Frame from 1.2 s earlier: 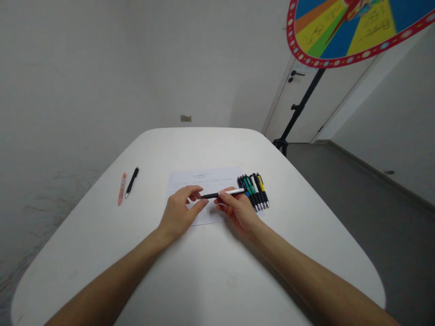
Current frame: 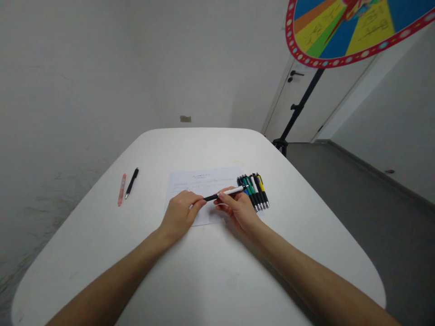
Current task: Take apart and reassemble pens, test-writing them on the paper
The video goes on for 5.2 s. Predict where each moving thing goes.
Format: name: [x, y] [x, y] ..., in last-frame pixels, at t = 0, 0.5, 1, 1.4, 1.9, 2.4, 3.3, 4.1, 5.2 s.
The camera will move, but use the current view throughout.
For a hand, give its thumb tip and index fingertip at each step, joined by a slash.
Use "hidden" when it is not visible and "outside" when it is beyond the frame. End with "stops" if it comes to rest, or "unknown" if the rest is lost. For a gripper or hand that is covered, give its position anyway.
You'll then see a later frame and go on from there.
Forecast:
white pen with black grip: [222, 195] [225, 196] [252, 193] [251, 194] [239, 197] [236, 202] [235, 200] [232, 195] [237, 189]
silver pen tip cone: hidden hidden [231, 206] [231, 210] [218, 213] hidden hidden hidden [203, 196]
left hand: [204, 200]/[206, 204] [208, 207]/[205, 207] [205, 204]/[204, 207] [206, 205]/[204, 208] [216, 214]/[214, 211] [215, 203]/[213, 224] [213, 203]/[212, 215] [209, 198]/[211, 209] [205, 199]/[201, 196]
right hand: [219, 193]/[221, 194] [231, 181]/[227, 187] [277, 166]/[267, 191] [271, 166]/[265, 191] [272, 167]/[252, 194] [244, 180]/[252, 201] [241, 181]/[249, 197] [223, 187]/[226, 192] [236, 181]/[231, 187]

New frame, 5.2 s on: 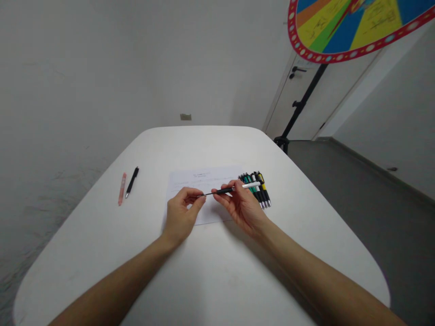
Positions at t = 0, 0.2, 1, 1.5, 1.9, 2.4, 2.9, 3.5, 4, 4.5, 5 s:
white pen with black grip: [238, 187] [239, 187] [249, 182] [241, 186] [231, 187] [230, 186] [232, 184] [232, 179] [238, 177] [241, 182] [242, 182]
thin dark ink refill: hidden hidden [201, 192] [196, 198] stops
small metal pen spring: hidden hidden hidden hidden [211, 206] [211, 206] hidden hidden [200, 208] stops
silver pen tip cone: [203, 195] [200, 194] hidden hidden hidden hidden hidden hidden hidden [184, 196] [180, 194]
left hand: [205, 198]/[201, 195] [202, 196]/[199, 193] [190, 196]/[191, 199] [185, 200]/[182, 203] [181, 200]/[180, 204] [181, 201]/[181, 202] [234, 229]/[231, 227] [212, 220]/[215, 224] [198, 207]/[197, 208] [189, 199]/[189, 199] [182, 195]/[180, 198]
right hand: [237, 179]/[232, 186] [237, 178]/[234, 185] [242, 171]/[241, 180] [225, 188]/[231, 186] [217, 194]/[221, 191] [218, 195]/[220, 191] [221, 191]/[223, 188] [221, 187]/[226, 190] [225, 183]/[228, 182] [236, 182]/[237, 179] [239, 180]/[242, 179]

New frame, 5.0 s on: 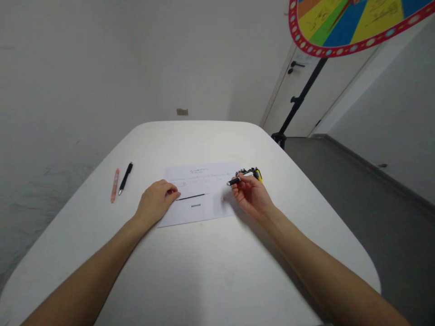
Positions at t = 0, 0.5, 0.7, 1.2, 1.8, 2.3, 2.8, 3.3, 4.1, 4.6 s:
white pen with black grip: [241, 177] [245, 177] [245, 177] [246, 177] [245, 176] [250, 175] [240, 180] [233, 182] [226, 185] [233, 183]
left hand: [179, 192]/[177, 195] [179, 191]/[176, 193] [176, 188]/[176, 190] [183, 197]/[181, 198] [188, 196]/[189, 194] [226, 198]/[222, 196] [204, 188]/[205, 193] [204, 190]/[203, 189] [209, 193]/[207, 194] [187, 192]/[188, 190]
right hand: [238, 176]/[241, 174] [242, 176]/[241, 172] [242, 176]/[241, 172] [242, 175]/[242, 172] [242, 173]/[243, 171] [246, 171]/[249, 169] [235, 177]/[239, 175] [228, 179]/[232, 178] [222, 183]/[228, 182] [228, 180]/[230, 181]

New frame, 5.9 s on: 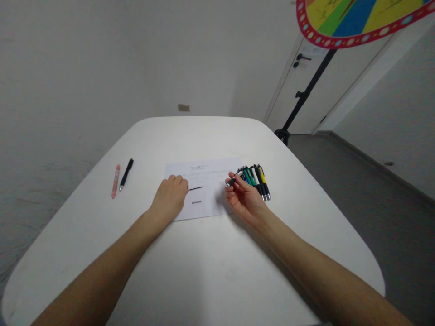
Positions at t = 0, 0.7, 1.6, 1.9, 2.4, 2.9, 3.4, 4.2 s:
thin dark ink refill: [192, 188] [192, 186] [210, 186] [211, 184] [209, 184] [209, 183] [211, 183] [207, 184]
small metal pen spring: [196, 202] [196, 202] [196, 202] hidden hidden hidden [197, 203] [201, 186]
left hand: [186, 188]/[186, 190] [186, 186]/[187, 190] [206, 186]/[205, 190] [211, 189]/[208, 184] [205, 183]/[205, 188] [206, 184]/[206, 187] [196, 200]/[196, 204] [198, 187]/[198, 190]

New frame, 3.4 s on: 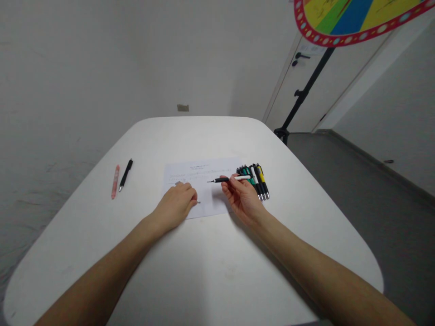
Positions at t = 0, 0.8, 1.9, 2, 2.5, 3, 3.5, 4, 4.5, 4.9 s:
white pen with black grip: [233, 179] [231, 179] [227, 181] [226, 182] [230, 180] [230, 180] [229, 181] [228, 182] stops
small metal pen spring: [197, 203] [201, 185] [203, 188] [203, 187] [207, 184] [206, 184] hidden hidden hidden hidden
silver pen tip cone: [178, 183] hidden hidden hidden [178, 182] [187, 183] [202, 186] stops
left hand: [196, 200]/[196, 203] [198, 186]/[198, 189] [202, 188]/[203, 189] [203, 189]/[203, 190] [179, 183]/[180, 180] [188, 186]/[191, 186] [201, 188]/[203, 188] [204, 188]/[206, 189] [204, 190]/[208, 191] [200, 184]/[204, 190]
right hand: [227, 175]/[234, 176] [227, 177]/[233, 177] [222, 181]/[228, 179] [221, 181]/[227, 180] [226, 177]/[231, 177] [226, 177]/[232, 177] [225, 179]/[229, 177] [223, 181]/[223, 180] [220, 181]/[221, 186] [222, 180]/[223, 184]

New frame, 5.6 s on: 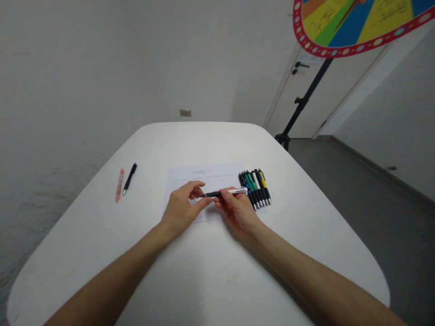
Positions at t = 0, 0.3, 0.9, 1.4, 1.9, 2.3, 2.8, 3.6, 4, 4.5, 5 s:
white pen with black grip: [226, 192] [227, 192] [226, 192] [227, 192] [229, 192] [256, 189] [260, 188] [247, 171] [244, 170] [244, 172] hidden
silver pen tip cone: [203, 196] [205, 195] [202, 197] [205, 200] [207, 202] [234, 203] [238, 202] [227, 178] [226, 179] [227, 179] hidden
left hand: [208, 194]/[206, 191] [207, 197]/[207, 200] [209, 197]/[208, 194] [205, 195]/[207, 201] [211, 204]/[208, 205] [200, 196]/[197, 198] [202, 205]/[201, 202] [207, 211]/[208, 193] stops
right hand: [222, 189]/[223, 192] [222, 188]/[223, 192] [222, 189]/[222, 192] [222, 189]/[223, 192] [235, 176]/[233, 180] [278, 164]/[273, 187] [290, 158]/[275, 187] [233, 172]/[238, 173] stops

